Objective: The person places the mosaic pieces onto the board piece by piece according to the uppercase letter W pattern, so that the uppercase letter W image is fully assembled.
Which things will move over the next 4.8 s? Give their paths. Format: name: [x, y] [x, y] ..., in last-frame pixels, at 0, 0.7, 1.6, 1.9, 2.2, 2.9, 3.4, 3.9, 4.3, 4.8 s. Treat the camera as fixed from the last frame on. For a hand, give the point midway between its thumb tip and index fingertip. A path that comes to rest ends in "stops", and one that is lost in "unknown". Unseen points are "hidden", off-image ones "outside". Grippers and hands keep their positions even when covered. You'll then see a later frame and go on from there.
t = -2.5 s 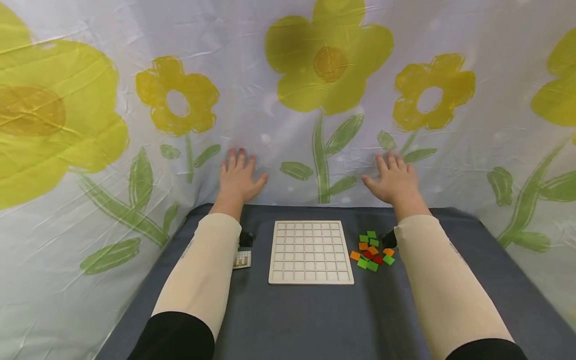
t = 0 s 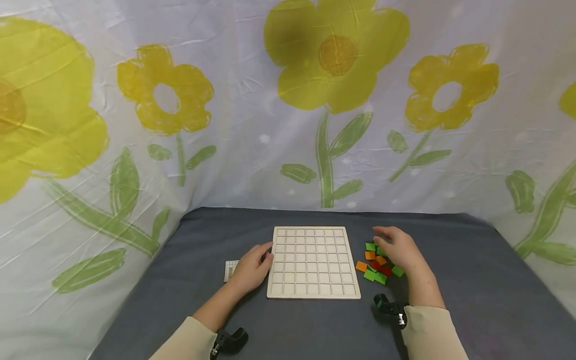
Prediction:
green square mosaic tile: [380, 242] [380, 242] [378, 242] [378, 242] [379, 242] [357, 237] [341, 241] [334, 249] stops
right hand: [364, 233] [375, 242] [374, 239] [373, 240] [375, 241] [352, 236] [336, 240] [328, 247] stops

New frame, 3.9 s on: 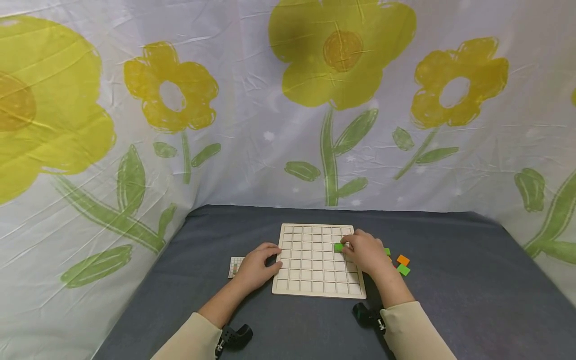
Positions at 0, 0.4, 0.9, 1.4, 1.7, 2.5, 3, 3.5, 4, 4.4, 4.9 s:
orange square mosaic tile: [403, 260] [403, 260] [403, 260] [403, 260] [403, 260] [403, 260] [403, 259] [403, 255] [403, 252] [398, 244] [381, 237]
right hand: [333, 246] [333, 246] [332, 246] [334, 244] [349, 236] [382, 239] [397, 256] [396, 255] [397, 253] [391, 245] [374, 238]

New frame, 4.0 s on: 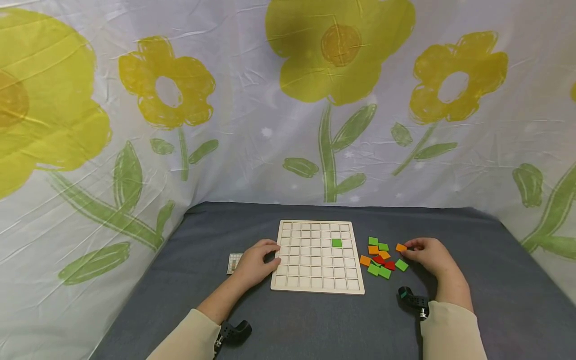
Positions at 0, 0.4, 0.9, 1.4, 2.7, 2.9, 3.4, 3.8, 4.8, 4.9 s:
orange square mosaic tile: [401, 248] [396, 240] [379, 233] [365, 238] [338, 251] stops
right hand: [395, 249] [389, 241] [372, 235] [357, 237] [332, 252] [332, 252] [332, 251] [339, 242] [367, 237] [368, 238]

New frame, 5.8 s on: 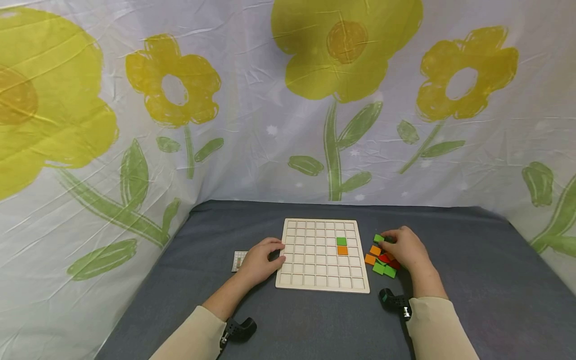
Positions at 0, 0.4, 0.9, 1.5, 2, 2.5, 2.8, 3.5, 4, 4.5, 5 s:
green square mosaic tile: [379, 238] [380, 234] [370, 232] [352, 247] [343, 261] stops
right hand: [372, 239] [372, 235] [363, 233] [345, 247] [337, 260] [336, 261] [334, 260] [331, 260] [355, 243] [376, 250] [373, 258]

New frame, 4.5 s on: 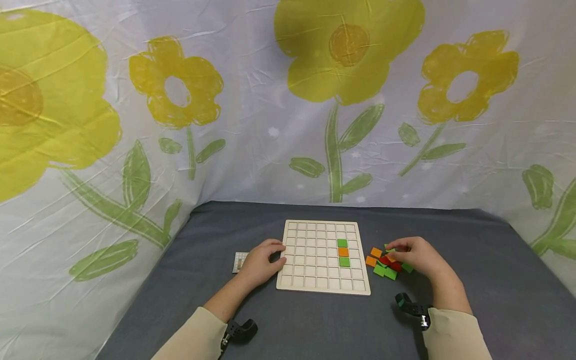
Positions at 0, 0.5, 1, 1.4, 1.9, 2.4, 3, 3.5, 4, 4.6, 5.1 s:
red quarter-circle mosaic tile: [384, 260] [384, 260] [382, 257] [383, 256] [383, 255] [384, 252] [384, 248] [378, 243] [363, 247] [349, 271] [347, 271]
right hand: [377, 251] [374, 259] [371, 259] [373, 261] [374, 261] [373, 259] [376, 250] [372, 240] [359, 246] [345, 265] [348, 270]

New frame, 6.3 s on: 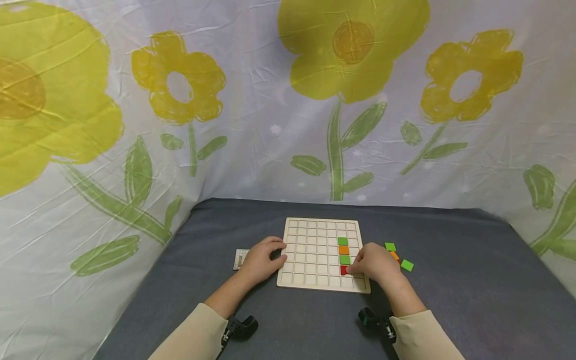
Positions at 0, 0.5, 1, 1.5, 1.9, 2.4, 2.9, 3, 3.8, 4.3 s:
right hand: [344, 270] [342, 272] [344, 270] [358, 246] [380, 237] [386, 251] [382, 252] [381, 252] [381, 249] [376, 261]

